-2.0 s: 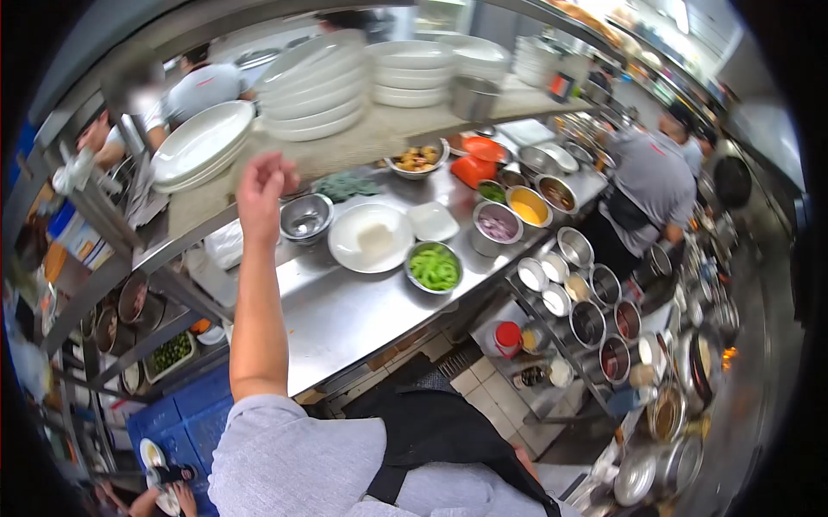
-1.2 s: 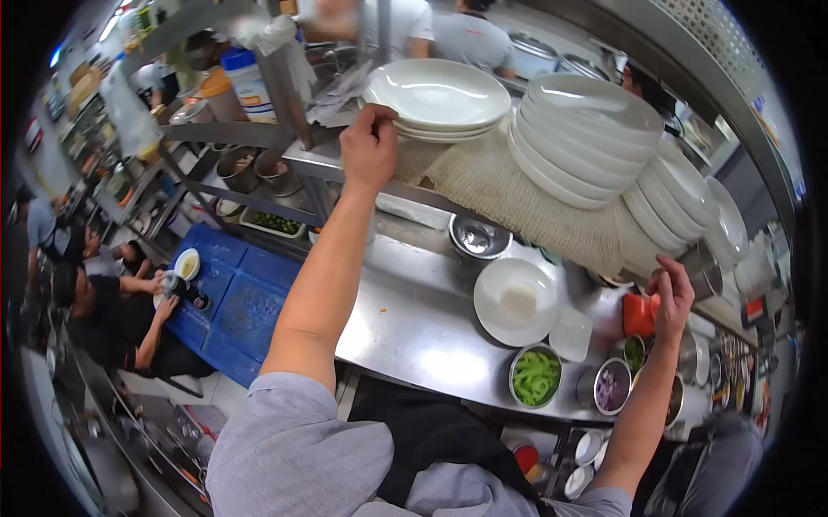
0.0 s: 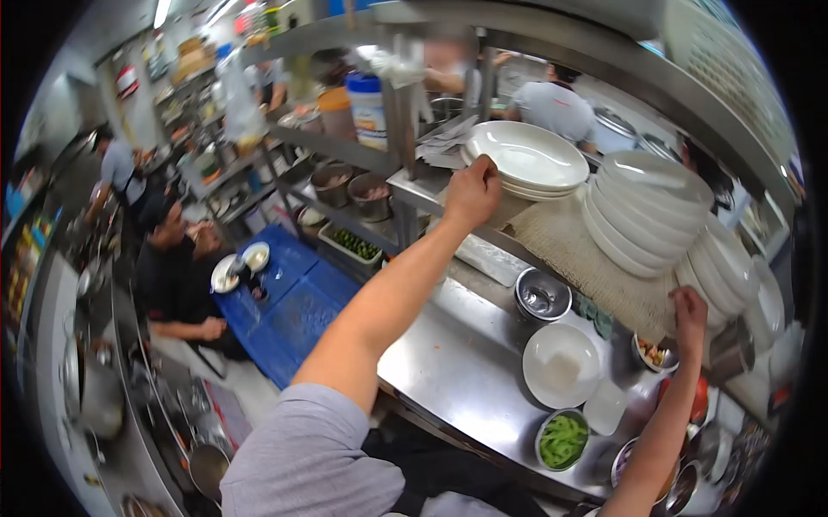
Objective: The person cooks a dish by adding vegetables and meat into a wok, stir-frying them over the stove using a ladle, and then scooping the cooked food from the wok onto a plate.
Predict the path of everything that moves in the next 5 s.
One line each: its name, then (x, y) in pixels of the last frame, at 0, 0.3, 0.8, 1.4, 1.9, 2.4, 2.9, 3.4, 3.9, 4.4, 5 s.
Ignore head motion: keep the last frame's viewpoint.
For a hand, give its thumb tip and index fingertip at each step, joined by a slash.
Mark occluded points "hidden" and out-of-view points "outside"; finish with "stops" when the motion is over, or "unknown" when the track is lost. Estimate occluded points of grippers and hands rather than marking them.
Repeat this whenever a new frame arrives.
left hand: (488, 172)/(487, 170) (497, 192)/(500, 188) (492, 180)/(497, 180) (466, 162)/(473, 164) (466, 166)/(470, 167) (467, 157)/(474, 162) (452, 145)/(463, 151) (463, 152)/(467, 159) (466, 154)/(472, 164) (460, 155)/(464, 155) (471, 161)/(473, 159)
right hand: (678, 293)/(674, 300) (683, 288)/(678, 294) (680, 290)/(676, 296) (677, 298)/(672, 301) (689, 292)/(683, 296) (679, 293)/(676, 294) (685, 295)/(680, 298) (689, 288)/(689, 281) (689, 289)/(689, 282) (686, 291)/(684, 291) (698, 303)/(692, 301)

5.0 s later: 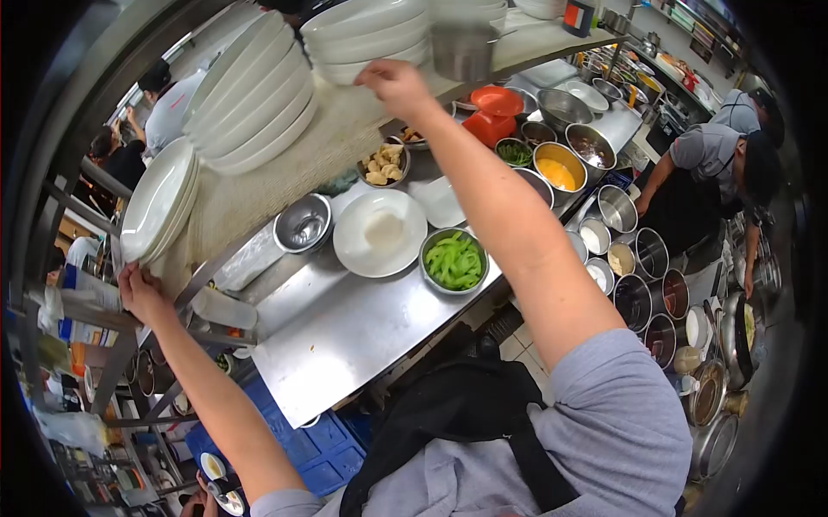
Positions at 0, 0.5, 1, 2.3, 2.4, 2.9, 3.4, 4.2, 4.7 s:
small steel bowl for meat pieces: (383, 163) (383, 163) (383, 163) hidden hidden (623, 332) (672, 456) (666, 458) (666, 458)
left hand: (135, 267)/(134, 264) (142, 292)/(145, 284) (378, 202)/(375, 199) (418, 172)/(416, 173) (441, 184)/(439, 182) (601, 317)/(600, 317) (674, 446)/(674, 442) outside outside
right hand: (360, 76)/(355, 82) (543, 402)/(545, 407) (569, 345)/(563, 339) (548, 494)/(543, 493) outside outside outside unknown

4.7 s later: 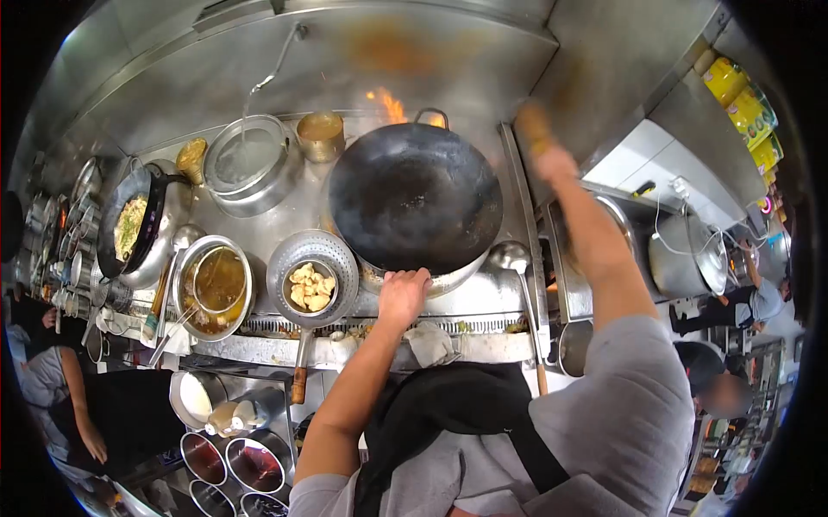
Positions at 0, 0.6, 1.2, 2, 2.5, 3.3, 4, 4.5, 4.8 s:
long metal ladle with wooden handle: (529, 308) (529, 308) (524, 311) (638, 285) (598, 284) (458, 224) (442, 197) (307, 481) outside
bamboo wok brush: (536, 133) (491, 321) (498, 336) (498, 336) (498, 336) (498, 336) (498, 336) hidden hidden
left hand: (429, 280)/(423, 280) (365, 399)/(360, 385) (391, 427)/(386, 413) (400, 455)/(392, 444) (348, 446)/(349, 441) (337, 474)/(340, 469) outside outside outside
right hand: (533, 158)/(544, 154) (493, 342)/(503, 327) (538, 387)/(546, 378) (646, 361)/(653, 333) (622, 384)/(626, 349) (467, 318)/(479, 276) (467, 256)/(458, 251) (432, 513)/(404, 514) outside

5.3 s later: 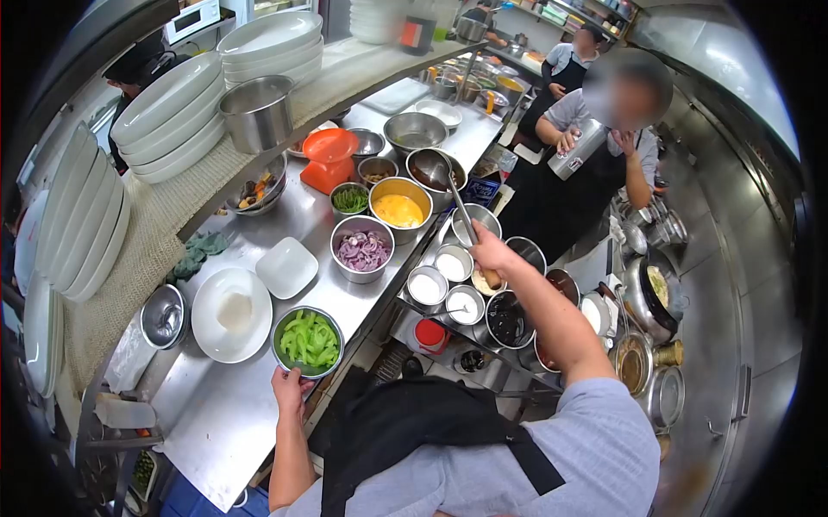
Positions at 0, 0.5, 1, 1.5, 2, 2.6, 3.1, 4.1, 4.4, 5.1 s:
steel bowl for green peppers: (308, 341) (328, 305) (371, 284) (393, 266) (383, 247) (356, 246) (455, 195) (579, 478) (579, 441) (595, 423)
long metal ladle with wooden handle: (459, 207) (467, 204) (484, 197) (502, 186) (477, 189) (447, 193) (520, 249) outside outside outside
left hand: (297, 369)/(296, 363) (316, 337)/(314, 328) (356, 313)/(355, 306) (379, 292)/(378, 285) (361, 264)/(362, 259) (330, 261)/(334, 255) (440, 199)/(442, 195) (578, 476)/(580, 473) (575, 439)/(577, 437) (595, 416)/(594, 414)
right hand: (473, 251)/(475, 221) (487, 241)/(478, 224) (507, 231)/(496, 214) (525, 217)/(515, 200) (499, 218)/(492, 204) (464, 212)/(461, 204) (534, 333)/(528, 293) outside outside (601, 510)/outside

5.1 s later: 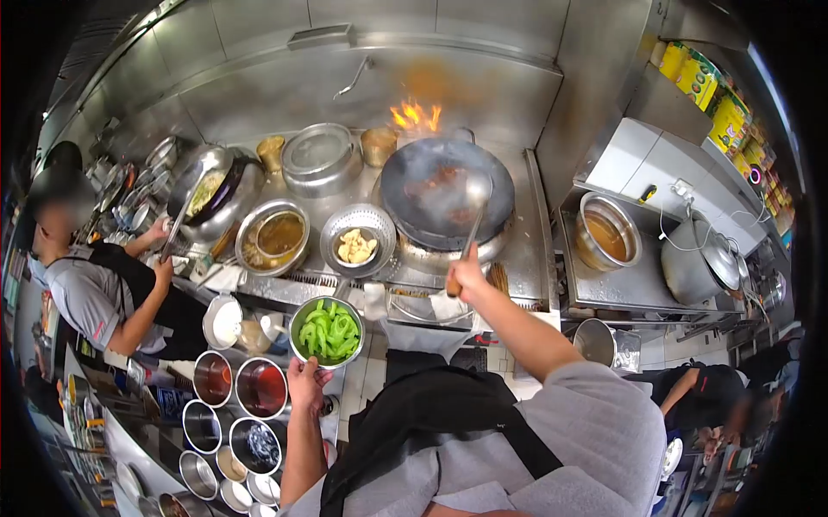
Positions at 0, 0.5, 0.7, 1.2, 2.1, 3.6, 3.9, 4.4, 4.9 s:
steel bowl for green peppers: (326, 332) (341, 294) (356, 289) (387, 294) (344, 309) (422, 126) (427, 188) (243, 453) outside
long metal ladle with wooden handle: (474, 227) (470, 212) (482, 237) (473, 213) (469, 220) (524, 228) (515, 197) (500, 198) (458, 200)
left hand: (312, 356)/(312, 353) (327, 320)/(327, 319) (342, 313)/(342, 311) (370, 319)/(369, 318) (334, 336)/(332, 333) (417, 149)/(414, 145) (420, 199)/(415, 192) (286, 469)/(291, 474) outside
right hand: (451, 263)/(471, 243) (484, 237)/(481, 229) (470, 268)/(483, 246) (491, 239)/(482, 231) (449, 248)/(470, 229) (565, 300)/(560, 271) (553, 264)/(549, 234) (516, 246)/(508, 231) (484, 240)/(471, 228)

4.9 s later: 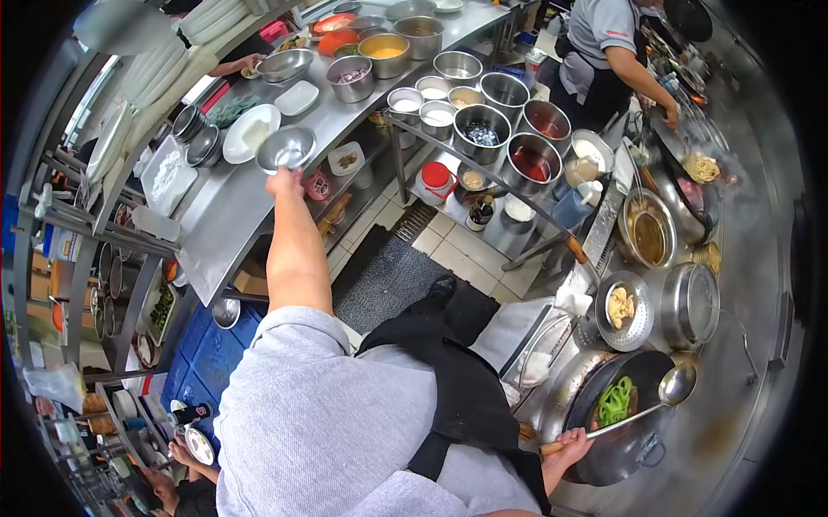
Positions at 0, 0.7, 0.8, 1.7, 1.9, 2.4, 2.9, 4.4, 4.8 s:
small steel bowl for meat pieces: (621, 306) (621, 306) (621, 306) (678, 338) (682, 380) (681, 388) (659, 264) hidden hidden
long metal ladle with wooden handle: (630, 417) (631, 432) (634, 434) (594, 450) (611, 431) (592, 468) (620, 455) (587, 463) (580, 462)
left hand: (285, 164)/(282, 166) (564, 202)/(569, 204) (612, 256)/(614, 259) (668, 331)/(669, 326) (667, 373)/(673, 367) (663, 387)/(668, 381) (640, 257)/(636, 253) (583, 326)/(602, 314) (577, 308)/(598, 302)
right hand: (583, 429)/(597, 422) (588, 437)/(600, 436) (581, 440)/(594, 439) (546, 435)/(554, 438) (575, 429)/(584, 425) (521, 476)/(547, 486) (551, 461)/(571, 466) (547, 449)/(555, 463) (506, 455)/(532, 473)

